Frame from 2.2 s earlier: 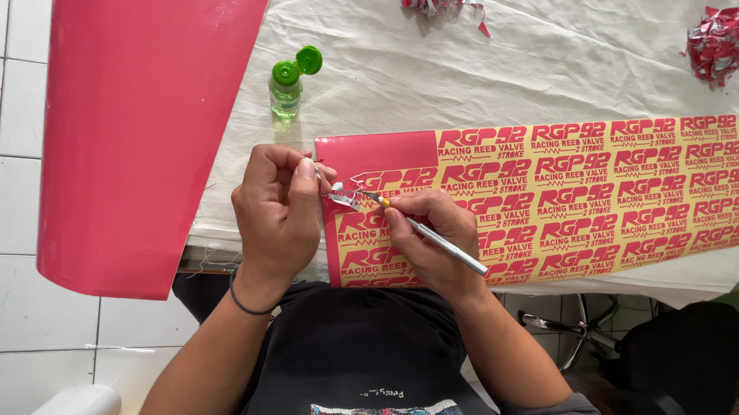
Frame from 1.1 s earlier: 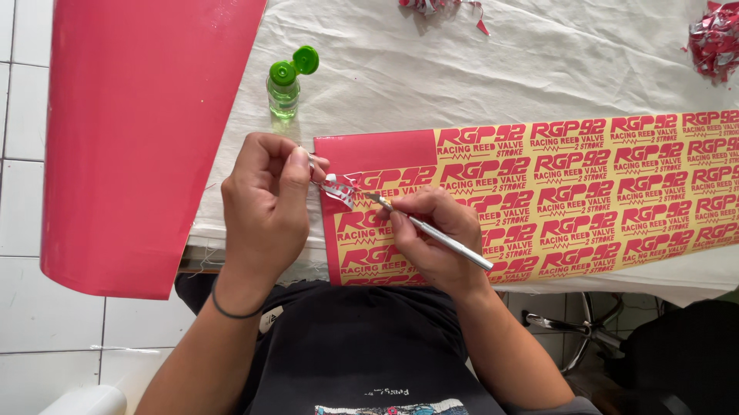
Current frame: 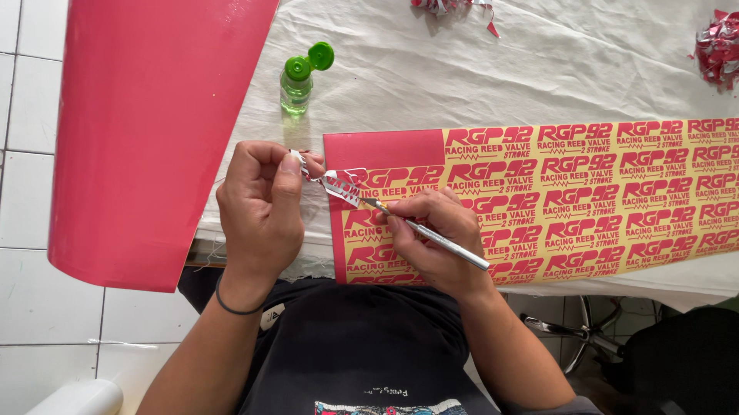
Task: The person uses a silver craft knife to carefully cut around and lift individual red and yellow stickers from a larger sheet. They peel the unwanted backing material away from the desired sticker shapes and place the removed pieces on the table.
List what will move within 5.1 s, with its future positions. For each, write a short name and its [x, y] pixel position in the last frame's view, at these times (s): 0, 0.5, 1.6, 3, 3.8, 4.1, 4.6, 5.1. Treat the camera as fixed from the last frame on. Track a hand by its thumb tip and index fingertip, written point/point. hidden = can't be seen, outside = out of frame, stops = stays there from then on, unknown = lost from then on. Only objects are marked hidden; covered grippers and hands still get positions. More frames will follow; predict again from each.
silver craft knife: [427, 233] [427, 233] [426, 231] [416, 250] [385, 267] [424, 251] [412, 240] [413, 247]
red and silver vinyl scrap strip: [328, 181] [326, 180] [325, 179] [317, 181] [314, 178] [313, 186] [308, 181] [314, 182]
left hand: [290, 157]/[295, 169] [287, 157]/[292, 169] [283, 156]/[289, 166] [279, 156]/[284, 166] [279, 151]/[287, 164] [285, 161]/[290, 174] [271, 162]/[277, 174] [282, 170]/[286, 180]
right hand: [385, 217]/[385, 207] [383, 216]/[384, 208] [385, 212]/[386, 204] [387, 238]/[371, 199] [356, 245]/[347, 220] [404, 235]/[377, 198] [378, 210]/[385, 197] [380, 219]/[377, 217]

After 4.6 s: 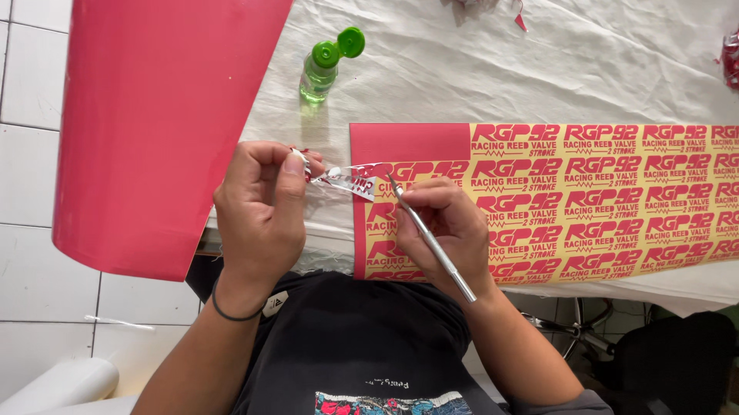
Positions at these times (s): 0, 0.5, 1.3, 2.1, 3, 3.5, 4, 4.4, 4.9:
silver craft knife: [432, 240] [432, 247] [435, 245] [432, 240] [432, 242] [521, 229] [522, 230] [524, 228] [611, 258]
red and silver vinyl scrap strip: [330, 176] [337, 178] [332, 176] [319, 178] [283, 186] [452, 148] outside hidden hidden
left hand: [294, 156]/[299, 168] [306, 164]/[308, 174] [293, 160]/[297, 169] [276, 154]/[282, 167] [221, 169]/[222, 171] [456, 168]/[456, 143] outside outside [452, 172]/[450, 99]
right hand: [397, 208]/[405, 195] [399, 217]/[397, 215] [400, 214]/[399, 210] [390, 214]/[395, 209] [391, 216]/[394, 210] [502, 193]/[511, 179] [506, 190]/[510, 179] [509, 188]/[515, 174] [607, 218]/[612, 203]

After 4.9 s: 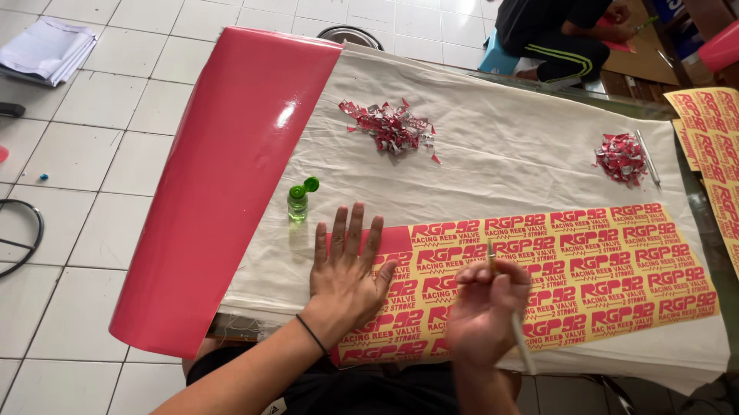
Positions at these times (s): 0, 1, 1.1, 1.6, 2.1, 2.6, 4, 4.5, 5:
silver craft knife: [512, 309] [494, 276] [495, 278] [495, 269] [497, 275] [448, 258] [455, 261] [443, 250] [443, 250]
small green flip-cap bottle: [298, 204] [298, 204] [298, 204] [298, 204] [298, 204] [282, 202] [309, 184] [309, 186] [311, 191]
left hand: [395, 264]/[379, 215] [430, 252]/[403, 197] [444, 247]/[412, 182] [441, 297]/[413, 235] [415, 301]/[385, 246] [304, 209]/[277, 179] [320, 187]/[309, 162] [318, 195]/[293, 159] [408, 291]/[357, 233]
right hand: [498, 279]/[499, 267] [478, 254]/[474, 244] [481, 254]/[475, 244] [475, 249]/[470, 243] [470, 253]/[474, 236] [426, 244]/[427, 232] stops

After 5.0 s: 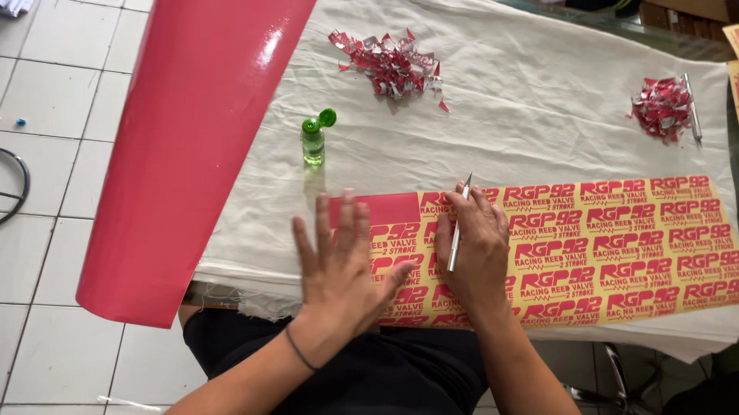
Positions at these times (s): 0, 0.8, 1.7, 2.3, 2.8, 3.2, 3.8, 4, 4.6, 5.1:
left hand: [416, 266]/[363, 197] [436, 251]/[425, 200] [418, 240]/[390, 190] [431, 261]/[418, 211] [413, 257]/[392, 205] [422, 250]/[406, 200] [436, 242]/[418, 191] [436, 244]/[418, 194] [414, 252]/[392, 199] [361, 250]/[326, 199]
right hand: [442, 219]/[446, 195] [453, 218]/[452, 197] [451, 218]/[453, 197] [450, 218]/[452, 198] [448, 217]/[450, 200] [449, 217]/[451, 199] [452, 217]/[456, 199] stops

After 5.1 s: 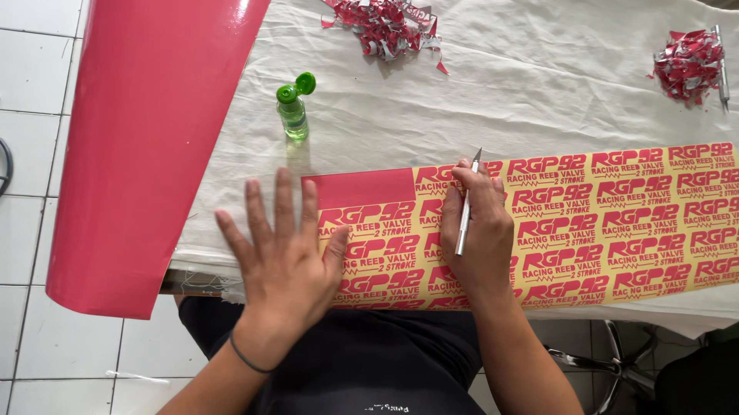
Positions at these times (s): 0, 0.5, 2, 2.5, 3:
left hand: [349, 231]/[309, 176] [428, 219]/[411, 166] [356, 229]/[308, 172] [374, 219]/[332, 160] [430, 227]/[402, 176]

